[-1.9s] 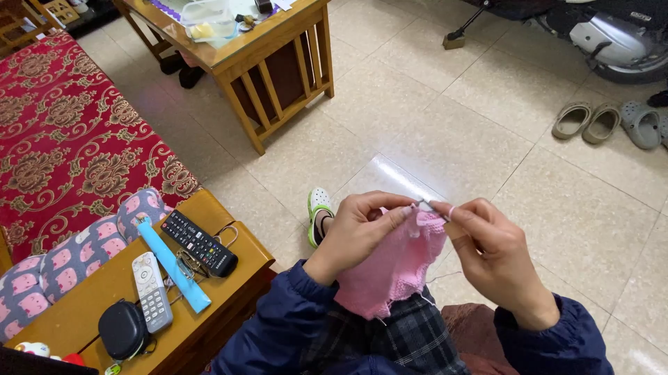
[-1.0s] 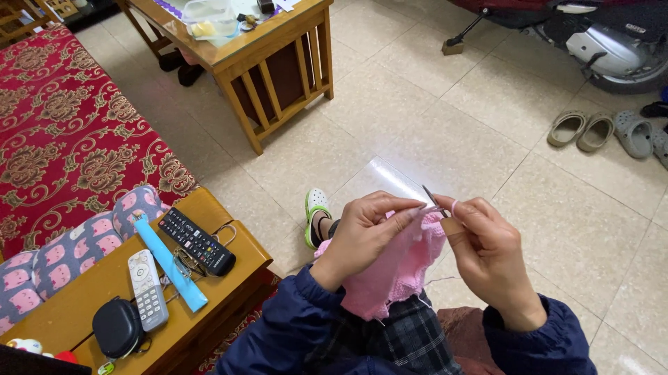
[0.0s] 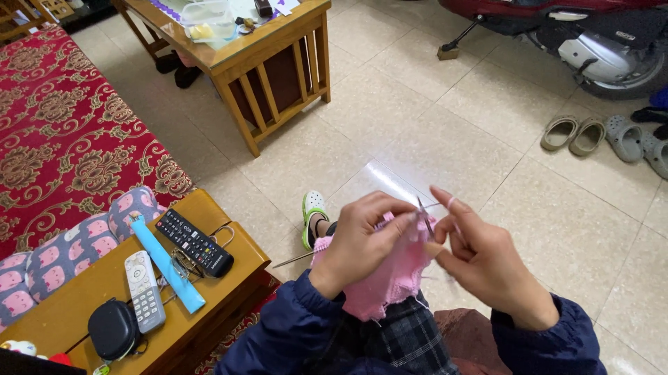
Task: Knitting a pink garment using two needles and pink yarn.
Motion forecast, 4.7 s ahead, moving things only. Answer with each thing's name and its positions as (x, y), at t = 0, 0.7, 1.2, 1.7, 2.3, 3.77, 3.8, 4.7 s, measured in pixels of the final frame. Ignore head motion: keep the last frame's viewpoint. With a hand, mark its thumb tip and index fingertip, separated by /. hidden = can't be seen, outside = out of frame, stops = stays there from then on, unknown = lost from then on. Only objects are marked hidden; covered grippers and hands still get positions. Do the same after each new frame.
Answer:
metal knitting needle: (415, 210) (409, 220) (403, 210) (391, 202) (399, 203) (399, 200) (399, 200) (407, 208)
metal knitting needle: (426, 218) (432, 209) (416, 211) (419, 212) (415, 208) (411, 208) (411, 208) (416, 212)
left hand: (416, 218)/(419, 212) (411, 223)/(421, 213) (405, 215)/(408, 208) (398, 205)/(401, 193) (395, 210)/(404, 202) (396, 208)/(400, 202) (396, 208)/(400, 202) (405, 217)/(409, 205)
right hand: (428, 251)/(433, 190) (446, 228)/(431, 201) (428, 232)/(424, 193) (441, 228)/(419, 205) (444, 231)/(427, 212) (439, 233)/(416, 208) (437, 233)/(416, 208) (424, 237)/(429, 183)

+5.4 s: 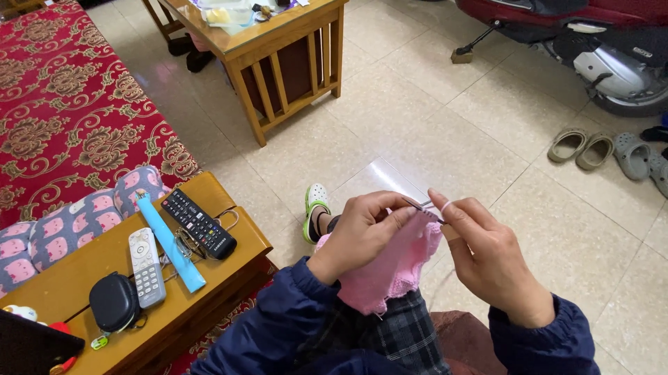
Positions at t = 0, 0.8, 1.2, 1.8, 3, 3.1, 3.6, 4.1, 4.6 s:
pink knitted garment: (390, 264) (391, 265) (394, 261) (391, 258) (390, 259) (391, 260) (390, 258) (395, 242) (398, 252)
metal knitting needle: (417, 206) (420, 210) (407, 197) (410, 196) (411, 195) (412, 196) (408, 193) (423, 179) (423, 188)
metal knitting needle: (426, 211) (428, 209) (432, 215) (421, 207) (420, 207) (425, 210) (426, 207) (428, 168) (427, 184)
left hand: (415, 209)/(421, 210) (417, 218)/(424, 206) (405, 201)/(412, 192) (405, 205)/(410, 201) (404, 207)/(410, 200) (407, 206)/(410, 199) (404, 197)/(411, 189) (421, 183)/(428, 177) (422, 191)/(425, 182)
right hand: (444, 224)/(432, 193) (435, 239)/(442, 190) (445, 231)/(439, 220) (446, 233)/(427, 206) (445, 229)/(422, 205) (439, 228)/(430, 193) (443, 221)/(430, 197) (451, 183)/(435, 173) (439, 209)/(434, 168)

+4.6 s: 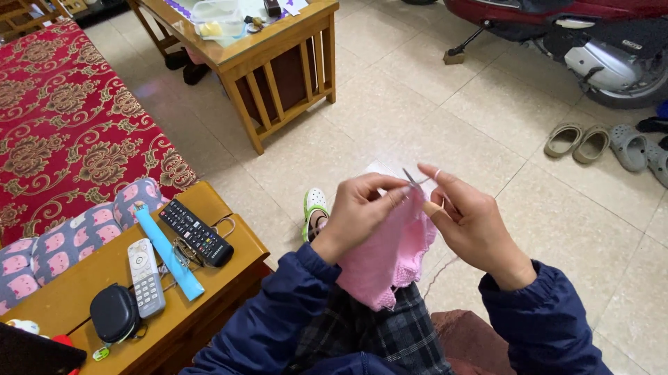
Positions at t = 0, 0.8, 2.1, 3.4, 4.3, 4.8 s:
metal knitting needle: (409, 186) (401, 189) (397, 192) (398, 190) (410, 210) (405, 199)
metal knitting needle: (414, 183) (419, 186) (412, 186) (418, 205) stops
left hand: (409, 190)/(411, 181) (403, 192)/(409, 177) (398, 194)/(406, 181) (394, 194)/(404, 188) (411, 214)/(416, 207) (400, 201)/(410, 200)
right hand: (427, 207)/(420, 167) (440, 205)/(423, 188) (439, 206)/(421, 195) (436, 217)/(422, 194) (425, 230)/(425, 177) (432, 218)/(414, 195)

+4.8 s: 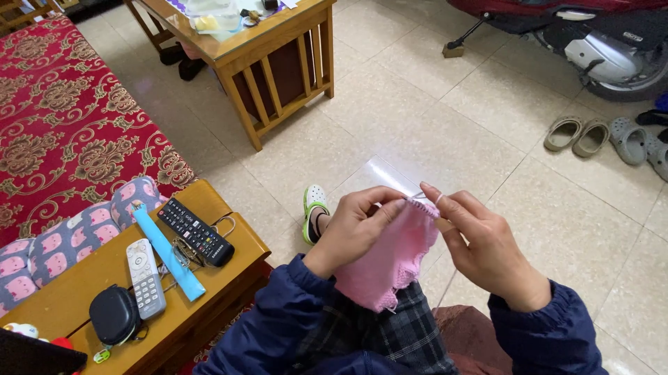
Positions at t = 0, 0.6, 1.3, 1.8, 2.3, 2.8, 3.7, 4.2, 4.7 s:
metal knitting needle: (410, 198) (404, 189) (407, 198) (402, 200) (399, 186) (403, 195) (398, 192) stops
metal knitting needle: (424, 206) (416, 199) (416, 202) (419, 189) (412, 200) (416, 207) (408, 198) (408, 205) (415, 207)
left hand: (405, 200)/(415, 199) (402, 198)/(403, 189) (404, 199)/(411, 200) (400, 201)/(407, 191) (396, 196)/(398, 187) (396, 201)/(403, 189) (393, 186)/(401, 196) (405, 201)/(405, 188) (392, 197)/(401, 192)
right hand: (437, 217)/(419, 194) (435, 222)/(416, 195) (437, 212)/(417, 201) (447, 211)/(425, 194) (437, 217)/(415, 196) (433, 229)/(427, 193) (439, 215)/(411, 202) (422, 238)/(423, 178) (436, 221)/(418, 196)

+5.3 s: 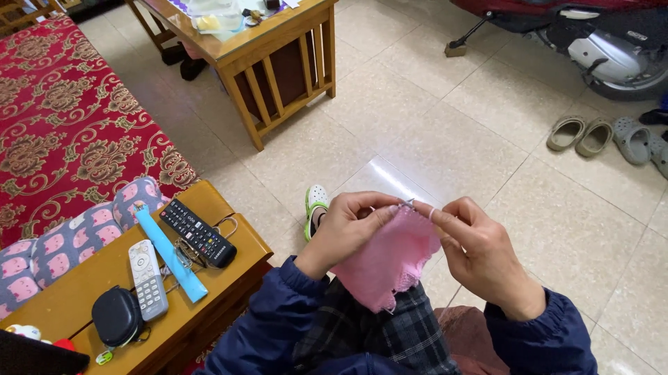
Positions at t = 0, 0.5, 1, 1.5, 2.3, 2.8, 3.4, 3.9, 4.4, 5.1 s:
pink knitted garment: (388, 258) (389, 256) (390, 265) (390, 266) (391, 267) (397, 254) (411, 236) (406, 257) (403, 253) (397, 282)
metal knitting needle: (403, 205) (399, 194) (410, 212) (413, 216) (415, 210) (415, 204) (421, 184) (428, 199) (416, 189) (423, 234)
metal knitting needle: (415, 208) (412, 208) (420, 217) (426, 209) (424, 213) (423, 203) (468, 181) (431, 196) (439, 202) (441, 228)
left hand: (400, 207)/(408, 199) (400, 202)/(403, 191) (407, 215)/(414, 205) (412, 215)/(422, 210) (412, 211)/(419, 206) (421, 205)/(428, 206) (413, 188)/(418, 185) (436, 208)/(442, 189) (411, 192)/(415, 182) (434, 237)/(441, 230)
right hand: (447, 230)/(417, 209) (442, 232)/(412, 208) (427, 245)/(426, 192) (443, 227)/(422, 210) (428, 245)/(425, 193) (432, 195)/(436, 218) (478, 178)/(469, 198) (445, 195)/(433, 209) (452, 221)/(459, 180) (426, 255)/(425, 194)

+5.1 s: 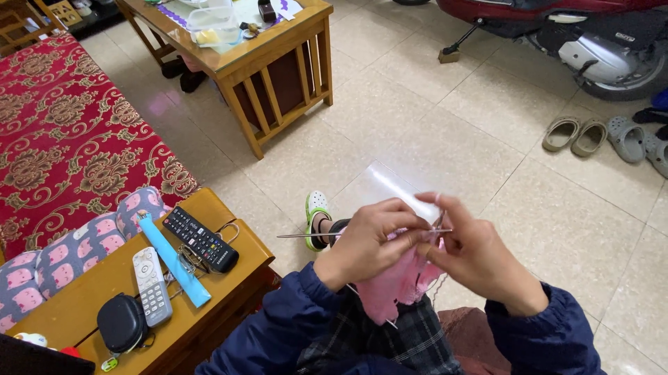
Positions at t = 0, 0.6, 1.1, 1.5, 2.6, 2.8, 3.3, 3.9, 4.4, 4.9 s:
pink knitted garment: (395, 279) (398, 260) (395, 257) (396, 258) (393, 274) (395, 254) (392, 255) (393, 262) (392, 257) (391, 255)
metal knitting needle: (417, 231) (414, 208) (408, 198) (401, 197) (411, 222) (397, 191) (394, 191) (404, 206) (395, 204) (395, 199)
metal knitting needle: (436, 226) (428, 199) (418, 207) (420, 211) (424, 227) (417, 206) (405, 204) (410, 207) (405, 199) (403, 201)
left hand: (428, 235)/(435, 227) (410, 210)/(418, 207) (404, 209)/(407, 201) (395, 204)/(403, 194) (413, 226)/(418, 222) (390, 198)/(397, 189) (389, 199)/(396, 196) (401, 214)/(402, 196) (395, 212)/(402, 203) (394, 207)/(397, 200)
right hand: (422, 253)/(419, 194) (447, 217)/(428, 195) (435, 231)/(431, 190) (440, 229)/(428, 196) (416, 247)/(402, 194) (446, 221)/(420, 189) (447, 226)/(414, 201) (424, 240)/(423, 186) (436, 210)/(406, 189) (422, 221)/(413, 183)

